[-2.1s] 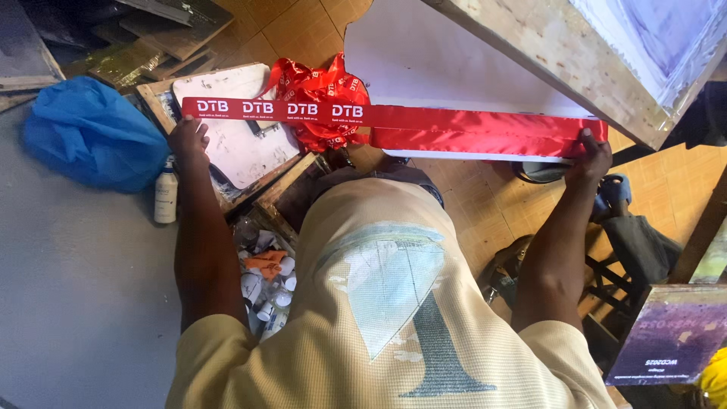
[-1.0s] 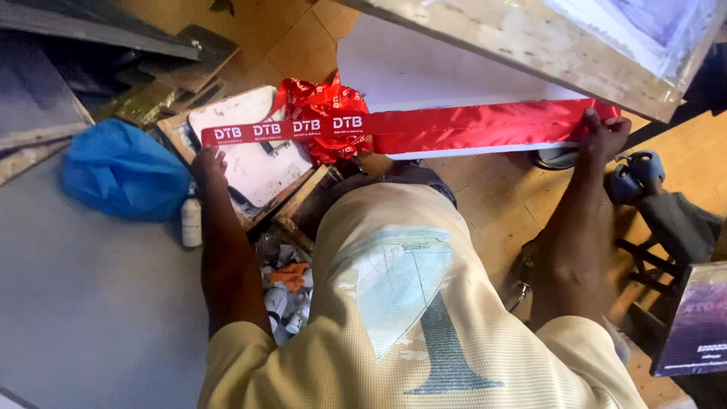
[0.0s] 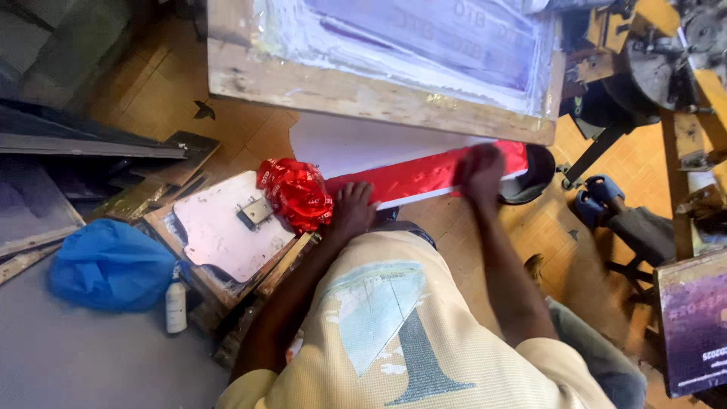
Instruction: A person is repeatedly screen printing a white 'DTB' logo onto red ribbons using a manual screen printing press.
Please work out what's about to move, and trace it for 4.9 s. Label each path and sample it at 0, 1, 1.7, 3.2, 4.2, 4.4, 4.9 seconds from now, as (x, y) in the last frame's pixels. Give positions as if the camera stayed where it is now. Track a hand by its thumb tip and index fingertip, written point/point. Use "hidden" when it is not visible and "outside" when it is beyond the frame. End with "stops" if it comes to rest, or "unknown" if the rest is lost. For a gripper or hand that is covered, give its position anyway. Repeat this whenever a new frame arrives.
wooden screen printing frame: (392, 51) (392, 51) (392, 51) (422, 113) (384, 138) (384, 132) (378, 139)
dark squeegee: hidden outside outside outside (462, 158) (413, 172) (438, 158)
left hand: (379, 204)/(373, 186) (405, 207)/(377, 178) (393, 219)/(368, 197) (300, 246)/(301, 253) (308, 208)/(316, 217) stops
right hand: (461, 162)/(467, 157) (450, 181)/(476, 153) (469, 178)/(477, 164) (509, 162)/(509, 157) (475, 162)/(483, 151) (437, 178)/(439, 169) (457, 159)/(465, 155)

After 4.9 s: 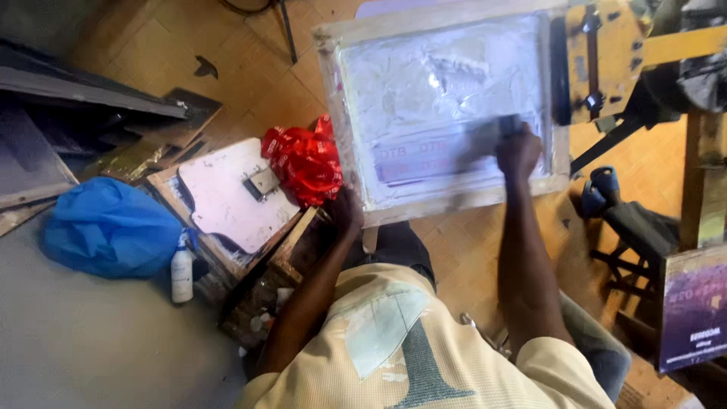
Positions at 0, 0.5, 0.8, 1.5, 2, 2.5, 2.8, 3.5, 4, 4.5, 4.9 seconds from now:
wooden screen printing frame: (441, 108) (438, 108) (437, 110) (438, 101) (435, 101) (437, 101) (444, 101) (442, 106) (456, 108) (547, 154) (540, 136)
dark squeegee: (494, 134) (387, 163) (547, 136) (359, 166) (538, 124) (416, 149) (348, 157) (540, 85) (617, 100) stops
left hand: (347, 184)/(354, 193) (347, 182)/(351, 183) (345, 181)/(352, 189) (349, 183)/(351, 188) (343, 179)/(349, 192) (348, 181)/(350, 188) (361, 196)/(356, 196) (349, 190)/(352, 202) (353, 207)/(359, 232) (350, 197)/(358, 207) (360, 197)/(363, 202)
right hand: (505, 137)/(512, 134) (405, 176)/(408, 161) (546, 145)/(556, 141) (367, 183)/(372, 172) (537, 128)/(552, 131) (436, 164)/(440, 150) (363, 172)/(374, 166) (539, 82)/(554, 78) (432, 184)/(433, 173) (432, 276)/(427, 291) (460, 257)/(450, 245)

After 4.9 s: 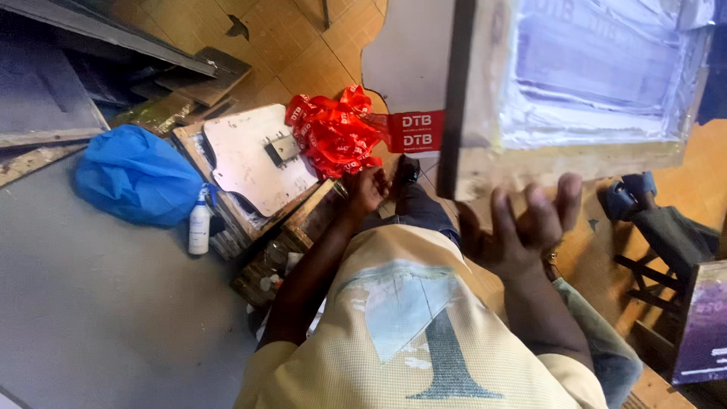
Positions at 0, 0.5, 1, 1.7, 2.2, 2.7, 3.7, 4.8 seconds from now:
wooden screen printing frame: (585, 74) outside stops
red satin ribbon: (416, 141) (499, 146) (539, 149) (552, 157) (574, 156) (471, 150) (451, 151) (460, 151)
left hand: (380, 166)/(383, 172) (383, 168)/(392, 164) (397, 165)/(397, 163) (412, 155)/(418, 156) (337, 159)/(336, 154) (275, 168)/(277, 168) (252, 173)/(252, 173) (257, 167)/(254, 167)
right hand: (477, 211)/(466, 196) (498, 194)/(518, 167) (635, 137)/(607, 136) (622, 125)/(623, 134) (725, 145)/(716, 140) (615, 135)/(617, 142) (614, 136)/(623, 146) (611, 136)/(626, 147)

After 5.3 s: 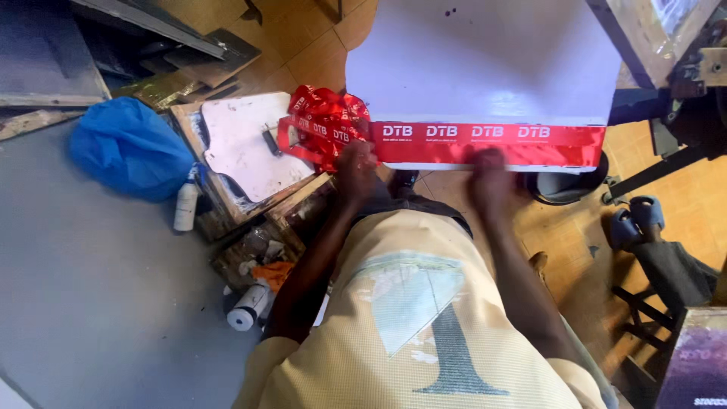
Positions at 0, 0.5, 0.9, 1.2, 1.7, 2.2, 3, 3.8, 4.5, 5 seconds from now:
red satin ribbon: (466, 132) (466, 132) (466, 132) (466, 132) (465, 128) (494, 131) (477, 128) (407, 141) (405, 132) (383, 129)
red satin ribbon: (443, 152) (478, 149) (473, 152) (479, 149) (467, 156) stops
left hand: (369, 158)/(362, 144) (363, 148)/(362, 141) (349, 118)/(357, 127) (348, 128)/(350, 122) (370, 144)/(365, 145) (369, 141)/(369, 144) (279, 134)/(280, 136) (213, 144)/(219, 144) (212, 144)/(212, 139) (173, 145)/(177, 144)
right hand: (483, 161)/(489, 148) (556, 163)/(571, 156) (610, 127)/(583, 141) (610, 124)/(570, 123) (609, 131)/(599, 127) (631, 140)/(632, 142) (669, 138)/(666, 137) (599, 143)/(600, 144) (608, 146)/(602, 145) (537, 116)/(530, 127)

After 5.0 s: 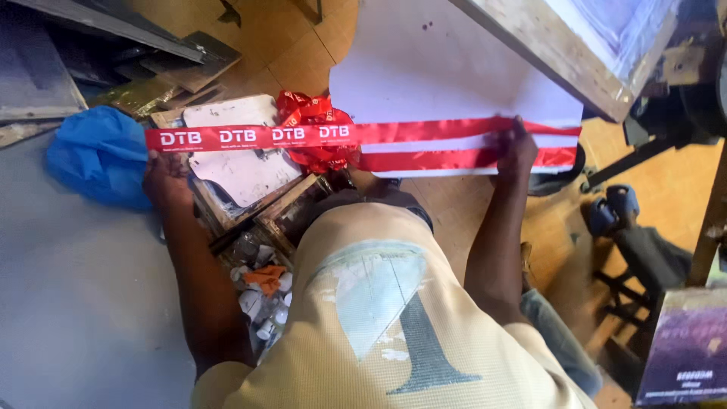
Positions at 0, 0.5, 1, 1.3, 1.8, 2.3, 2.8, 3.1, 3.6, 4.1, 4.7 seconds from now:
red satin ribbon: (369, 133) (418, 144) (430, 139) (408, 144) (392, 144) (390, 145) (389, 147) (393, 146) stops
left hand: (154, 153)/(158, 152) (202, 140)/(212, 141) (229, 149)/(230, 147) (205, 156)/(208, 156) (204, 157)/(206, 157) (204, 161)/(204, 163) (207, 167)/(204, 168) (205, 160)/(206, 163) (209, 168)/(204, 165) (208, 184)/(206, 182) (197, 157)/(199, 155)
right hand: (518, 116)/(511, 127) (630, 164)/(631, 154) (631, 142)/(628, 143) (619, 137)/(615, 132) (586, 142)/(589, 144) (585, 139)/(584, 142) (581, 138)/(581, 143) (582, 139)/(582, 141) stops

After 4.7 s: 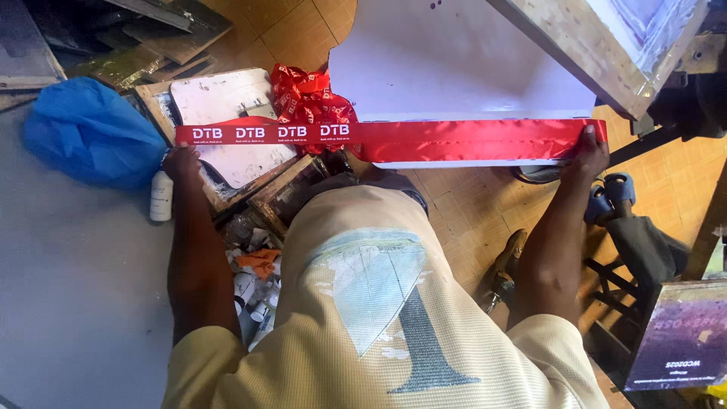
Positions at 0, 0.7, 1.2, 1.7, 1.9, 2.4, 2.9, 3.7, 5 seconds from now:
wooden screen printing frame: (608, 34) (608, 34) (608, 34) (608, 34) (608, 34) (608, 34) (608, 34) (608, 34) outside
red satin ribbon: (392, 131) (403, 129) (477, 125) (477, 125) (477, 125) (477, 125) (477, 125) (477, 125) hidden
left hand: (183, 137)/(185, 134) (219, 138)/(214, 143) (401, 173)/(402, 140) (406, 162)/(382, 128) (412, 157)/(389, 121) (421, 169)/(402, 131) (407, 169)/(381, 131) (417, 162)/(394, 127) (330, 152)/(342, 149)
right hand: (588, 125)/(590, 124) (587, 123)/(591, 140) (425, 156)/(432, 141) (427, 141)/(435, 122) (412, 158)/(426, 120) (426, 153)/(439, 123) (429, 159)/(453, 125) (536, 97)/(565, 98) (530, 187)/(532, 185)

